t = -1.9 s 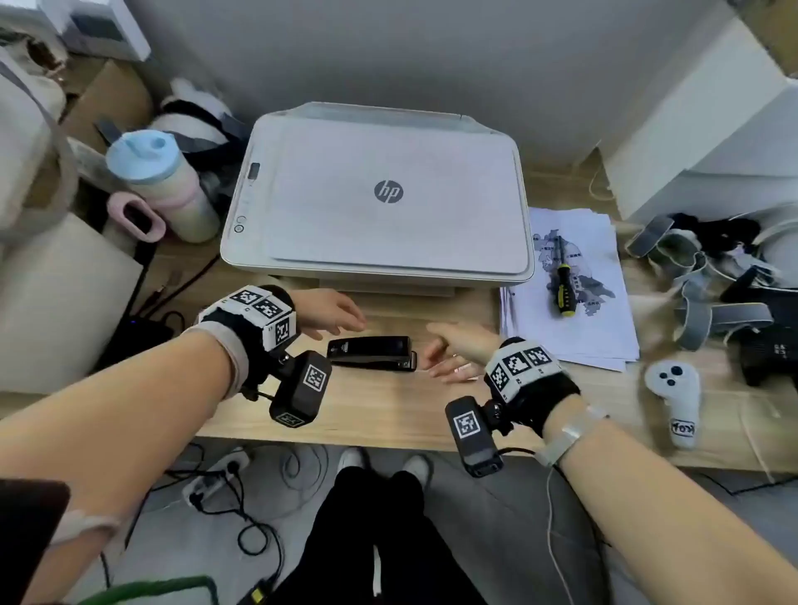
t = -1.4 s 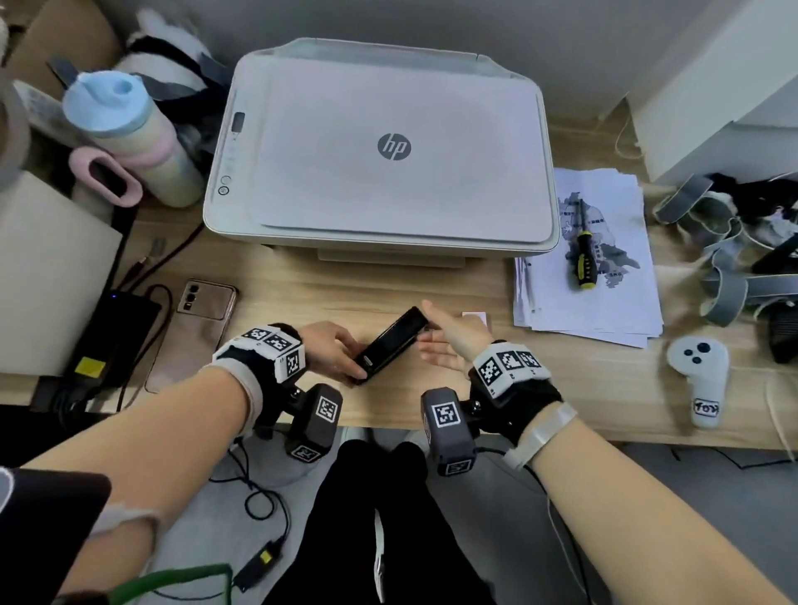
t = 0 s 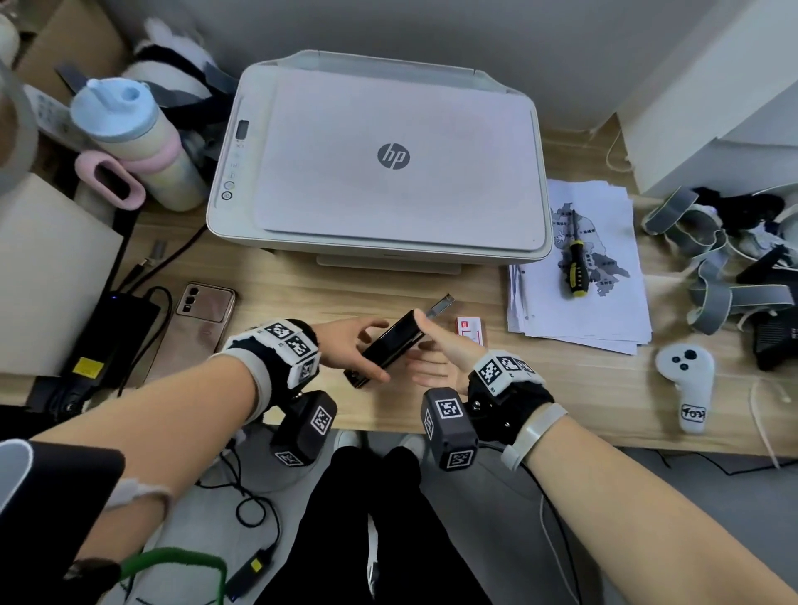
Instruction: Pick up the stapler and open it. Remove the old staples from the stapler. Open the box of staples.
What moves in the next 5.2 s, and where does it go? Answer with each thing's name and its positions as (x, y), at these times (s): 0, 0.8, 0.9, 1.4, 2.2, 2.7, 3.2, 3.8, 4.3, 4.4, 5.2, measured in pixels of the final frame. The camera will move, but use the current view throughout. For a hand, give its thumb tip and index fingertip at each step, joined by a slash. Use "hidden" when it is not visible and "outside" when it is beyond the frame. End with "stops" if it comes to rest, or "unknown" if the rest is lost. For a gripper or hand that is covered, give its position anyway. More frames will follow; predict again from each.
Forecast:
black stapler: (388, 347) (398, 329) (392, 331) (380, 323) (385, 331) (377, 328) (375, 327) (369, 326) (369, 312) (373, 315) (373, 328)
left hand: (385, 379)/(385, 326) (388, 361)/(400, 293) (398, 363)/(390, 294) (405, 331)/(395, 340) (395, 312)/(386, 319) (383, 309)/(384, 300) (367, 321)/(378, 336) (364, 322)/(373, 332) (366, 334)/(377, 328) (365, 339)/(371, 336) (402, 294)/(412, 280)
right hand: (410, 311)/(412, 342) (446, 297)/(439, 303) (444, 297)/(433, 302) unknown

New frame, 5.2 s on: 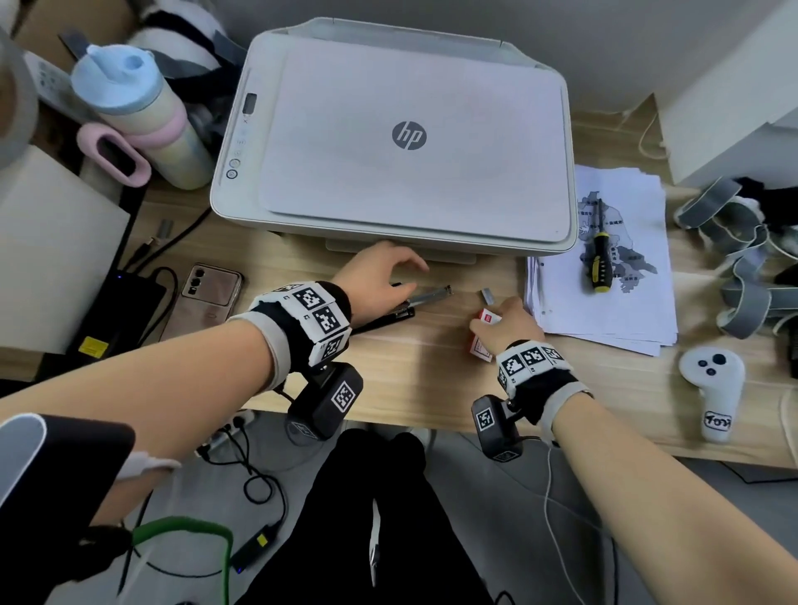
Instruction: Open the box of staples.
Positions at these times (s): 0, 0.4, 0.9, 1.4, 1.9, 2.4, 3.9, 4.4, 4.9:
red and white staple box: (484, 336) (456, 321) (436, 291) (430, 291) (432, 278) (422, 279) (441, 280) (456, 333) (454, 351)
long silver staple strip: hidden hidden hidden hidden hidden hidden (471, 285) (502, 289) (490, 317)
left hand: (413, 284)/(424, 269) (457, 354)/(455, 303) (416, 309)/(430, 285) (421, 313)/(442, 278) (433, 301)/(447, 274) (426, 301)/(442, 274) (445, 299)/(430, 268) (455, 354)/(448, 325) (490, 338)/(473, 318)
right hand: (474, 321)/(496, 314) (454, 297)/(457, 312) (466, 290)/(462, 292) (455, 290)/(454, 291) (458, 279)/(454, 258) (458, 282)/(451, 271) (470, 271)/(467, 275) (502, 288)/(502, 294) (498, 316)/(497, 317)

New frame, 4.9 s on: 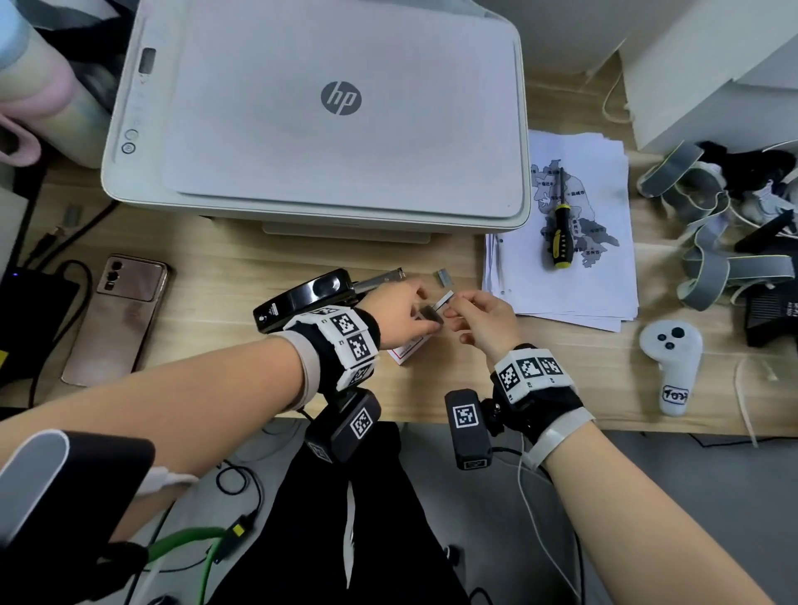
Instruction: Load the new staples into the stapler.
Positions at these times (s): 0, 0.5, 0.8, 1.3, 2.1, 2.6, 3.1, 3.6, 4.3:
black stapler: (305, 299) (305, 299) (314, 294) (325, 288) (326, 292) (326, 292) (331, 299) (331, 299) (333, 287)
long silver staple strip: (443, 301) (426, 285) (405, 274) (384, 272) hidden hidden (370, 269) (369, 268) (380, 278)
left hand: (442, 324)/(426, 302) (423, 289)/(419, 282) (408, 269)/(406, 262) (356, 304)/(340, 250) (327, 311)/(327, 286) (326, 312)/(327, 282) (368, 276)/(366, 276) (371, 278)/(366, 266) (363, 312)/(344, 266)
right hand: (452, 300)/(450, 301) (439, 289)/(428, 273) (405, 281)/(410, 268) (389, 273)/(387, 264) (384, 277)/(382, 275) (382, 275)/(382, 274) (377, 273)/(376, 265) (372, 276)/(370, 263) (383, 278)/(377, 271)

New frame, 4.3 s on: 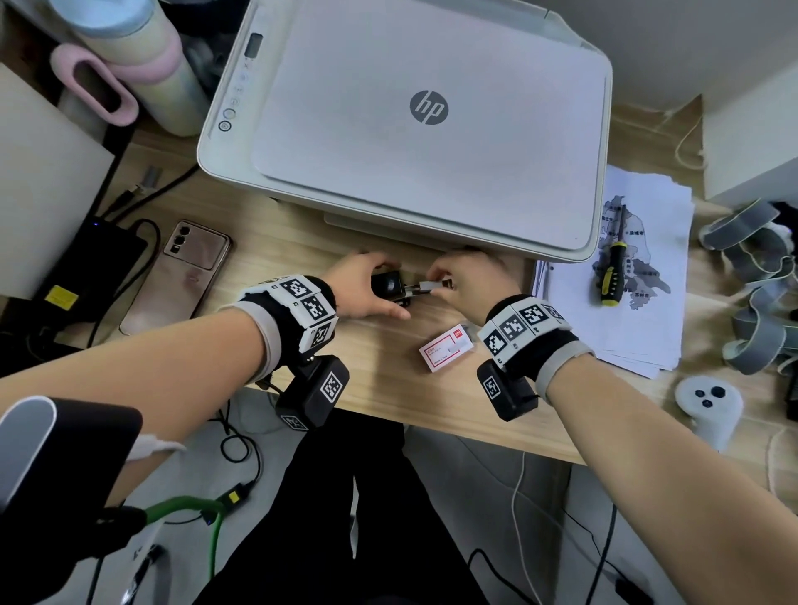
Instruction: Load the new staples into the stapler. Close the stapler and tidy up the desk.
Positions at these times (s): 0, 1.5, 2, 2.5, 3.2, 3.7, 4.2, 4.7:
black stapler: (387, 287) (377, 290) (378, 291) (375, 286) (384, 280) (367, 293) (362, 284) (362, 284)
red and white staple box: (445, 348) (445, 348) (445, 348) (445, 348) (445, 348) (448, 345) (459, 329) (455, 323)
left hand: (410, 316)/(397, 268) (370, 314)/(371, 274) (373, 315)/(374, 273) (372, 306)/(378, 273) (388, 309)/(382, 269) (414, 302)/(427, 280) (457, 334)/(478, 300) (454, 322)/(467, 279)
right hand: (433, 286)/(429, 278) (416, 306)/(409, 287) (411, 311)/(404, 290) (409, 305)/(403, 287) (469, 323)/(475, 323) (477, 325)/(482, 328) (484, 298)/(486, 300) (485, 291)/(480, 288)

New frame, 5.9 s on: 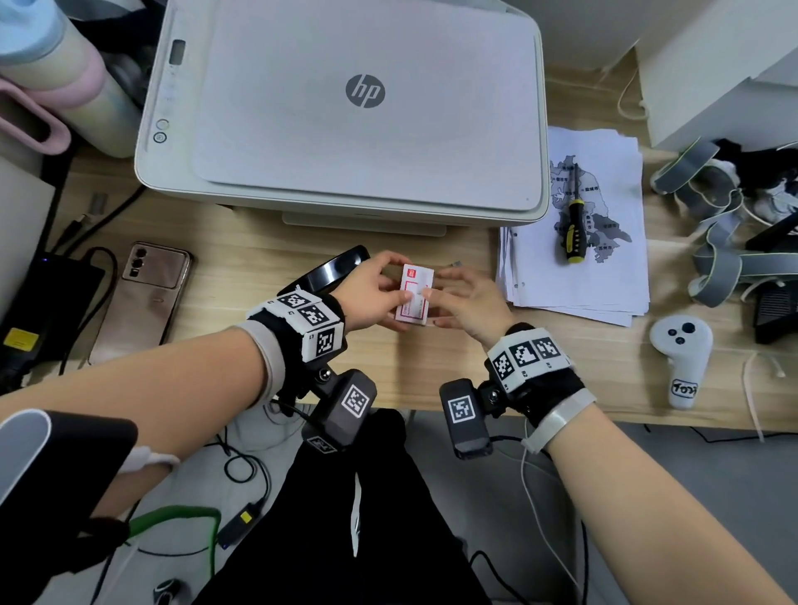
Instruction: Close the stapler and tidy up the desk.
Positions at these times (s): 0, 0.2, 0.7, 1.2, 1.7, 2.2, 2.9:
black stapler: (327, 274) (327, 274) (348, 274) (362, 293) stops
red and white staple box: (414, 294) (424, 296) (431, 307) stops
short gray staple strip: (458, 270) (458, 270) (458, 270) (458, 270) (458, 270) (459, 270) (466, 316)
left hand: (409, 295)/(411, 267) (408, 299)/(410, 260) (337, 308)/(341, 263) (333, 291)/(372, 278) (346, 308)/(370, 268) (353, 289)/(361, 256) (349, 262)/(364, 252)
right hand: (423, 289)/(431, 274) (429, 300)/(436, 294) (433, 308)/(444, 300) (429, 315)/(441, 301) (454, 290)/(459, 284) (457, 263)/(470, 269) (477, 299)/(480, 301)

